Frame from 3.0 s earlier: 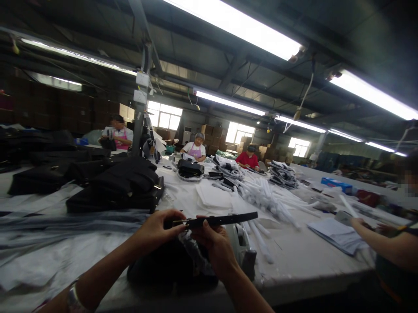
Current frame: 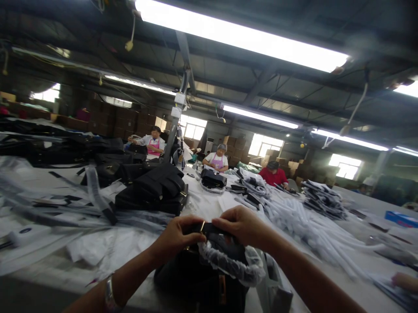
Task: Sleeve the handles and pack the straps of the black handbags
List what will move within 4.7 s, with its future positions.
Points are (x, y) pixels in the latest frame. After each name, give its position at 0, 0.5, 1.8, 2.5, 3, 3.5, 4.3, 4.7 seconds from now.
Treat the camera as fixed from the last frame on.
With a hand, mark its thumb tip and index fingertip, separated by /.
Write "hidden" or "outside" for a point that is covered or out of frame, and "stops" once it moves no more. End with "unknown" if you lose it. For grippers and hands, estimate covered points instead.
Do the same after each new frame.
black handbag with buckled strap: (201, 276) (203, 277) (202, 262) (218, 263) (224, 267) (228, 264) (225, 284) (222, 283)
left hand: (206, 237)/(208, 222) (187, 227)/(203, 218) (198, 208)/(198, 212) (211, 228)/(215, 217) (213, 229)/(215, 225) (209, 209)/(215, 202) (215, 236)/(213, 230) (204, 251)/(203, 243)
right hand: (213, 220)/(223, 239) (195, 238)/(194, 210) (211, 206)/(205, 199) (220, 194)/(210, 204) (217, 222)/(205, 217) (216, 218)/(212, 210) (220, 206)/(215, 200) (249, 181)/(244, 185)

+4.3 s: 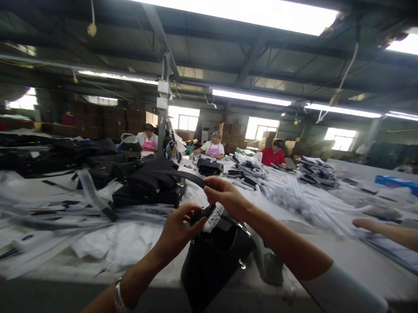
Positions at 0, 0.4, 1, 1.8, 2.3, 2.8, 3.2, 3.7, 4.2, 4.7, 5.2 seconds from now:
black handbag with buckled strap: (216, 256) (213, 256) (209, 258) (209, 264) (210, 267) (209, 268) (209, 267) (207, 266) (208, 267) (211, 250) (212, 248)
left hand: (206, 218)/(204, 213) (198, 232)/(197, 225) (201, 231)/(199, 223) (205, 240)/(201, 222) (206, 244)/(203, 229) (207, 244)/(203, 229) (205, 241)/(201, 225) (200, 239)/(196, 222) (197, 239)/(192, 244) (141, 288)/(136, 298) (188, 255)/(188, 244)
right hand: (204, 188)/(202, 184) (232, 161)/(229, 166) (214, 214)/(224, 224) (209, 226)/(213, 230) (209, 229)/(213, 234) (209, 229)/(213, 236) (200, 227)/(212, 233) (197, 232)/(198, 221) (208, 235)/(196, 229) (211, 214)/(202, 208) (203, 239)/(203, 233)

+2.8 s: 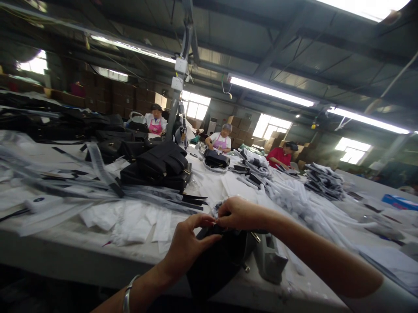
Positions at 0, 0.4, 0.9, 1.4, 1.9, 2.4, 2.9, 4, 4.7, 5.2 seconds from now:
black handbag with buckled strap: (219, 260) (219, 259) (218, 258) (218, 259) (220, 243) (222, 241) (225, 239) (226, 240) (223, 238) (224, 237)
left hand: (217, 236)/(214, 221) (216, 233)/(213, 216) (211, 230)/(208, 213) (208, 230)/(202, 233) (148, 266)/(141, 274) (196, 243)/(197, 233) (201, 233)/(200, 229) (208, 226)/(207, 224) (206, 226)/(205, 223) (206, 228)/(204, 225)
right hand: (221, 222)/(224, 229) (213, 218)/(223, 227) (210, 224)/(210, 212) (219, 228)/(208, 220) (223, 207)/(214, 200) (215, 231)/(214, 225) (208, 235)/(202, 225) (211, 229)/(206, 223) (209, 228)/(206, 226) (209, 229)/(205, 221)

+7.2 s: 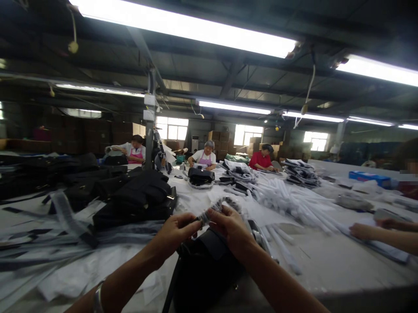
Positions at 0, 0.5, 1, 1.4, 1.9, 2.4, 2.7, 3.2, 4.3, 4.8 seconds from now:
black handbag with buckled strap: (209, 268) (210, 267) (216, 262) (220, 261) (226, 259) (226, 259) (226, 261) (225, 261) (217, 275) (213, 265)
left hand: (205, 222)/(199, 233) (208, 225)/(206, 212) (209, 223)/(206, 217) (214, 198)/(220, 215) (219, 215)/(220, 221) (207, 220)/(213, 219) (201, 232)/(205, 237) (218, 222)/(219, 237) (191, 275)/(188, 257) (187, 273)/(186, 258)
right hand: (209, 209)/(209, 208) (208, 217)/(209, 213) (192, 235)/(188, 227) (203, 231)/(190, 244) (210, 230)/(199, 246) (208, 233)/(198, 245) (206, 236)/(196, 243) (202, 248)/(194, 249) (214, 223)/(208, 229) (197, 268)/(191, 264)

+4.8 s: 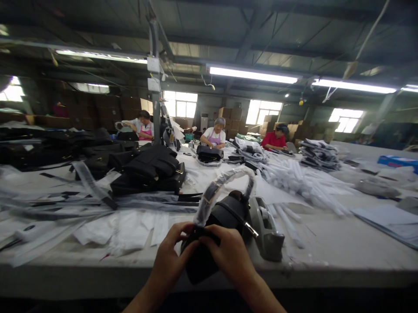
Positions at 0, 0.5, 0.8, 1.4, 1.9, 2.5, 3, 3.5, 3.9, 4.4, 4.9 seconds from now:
black handbag with buckled strap: (219, 233) (216, 225) (216, 226) (218, 223) (221, 223) (222, 224) (221, 221) (217, 222) stops
small translucent plastic sleeve: hidden hidden hidden hidden (166, 243) (159, 217) (148, 272) (128, 298) (131, 300) stops
left hand: (195, 237)/(194, 225) (187, 234)/(187, 226) (194, 246)/(195, 255) (178, 260)/(179, 274) (167, 232)/(176, 229) (163, 214)/(161, 209) (155, 257)/(152, 253) (139, 269)/(140, 271) (137, 280)/(138, 276) stops
right hand: (204, 234)/(198, 230) (211, 239)/(205, 229) (199, 248)/(197, 242) unknown

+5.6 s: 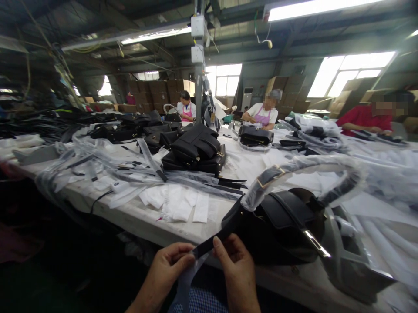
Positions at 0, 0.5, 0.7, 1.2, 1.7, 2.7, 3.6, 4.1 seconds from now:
small translucent plastic sleeve: (187, 276) (185, 275) (188, 278) (191, 274) (216, 240) (226, 223) (227, 222) (231, 219)
left hand: (197, 255)/(197, 250) (195, 258)/(197, 254) (199, 260)/(200, 255) (202, 251)/(201, 253) (230, 217)/(228, 221) (223, 220)/(222, 224) (226, 217)/(228, 217) (227, 228)/(233, 223)
right hand: (215, 237)/(216, 239) (215, 239)/(215, 241) (215, 239)/(214, 239) (213, 242)/(213, 244) (223, 246)/(221, 236) (232, 212)/(229, 235) (232, 216)/(229, 237) (232, 217)/(230, 235)

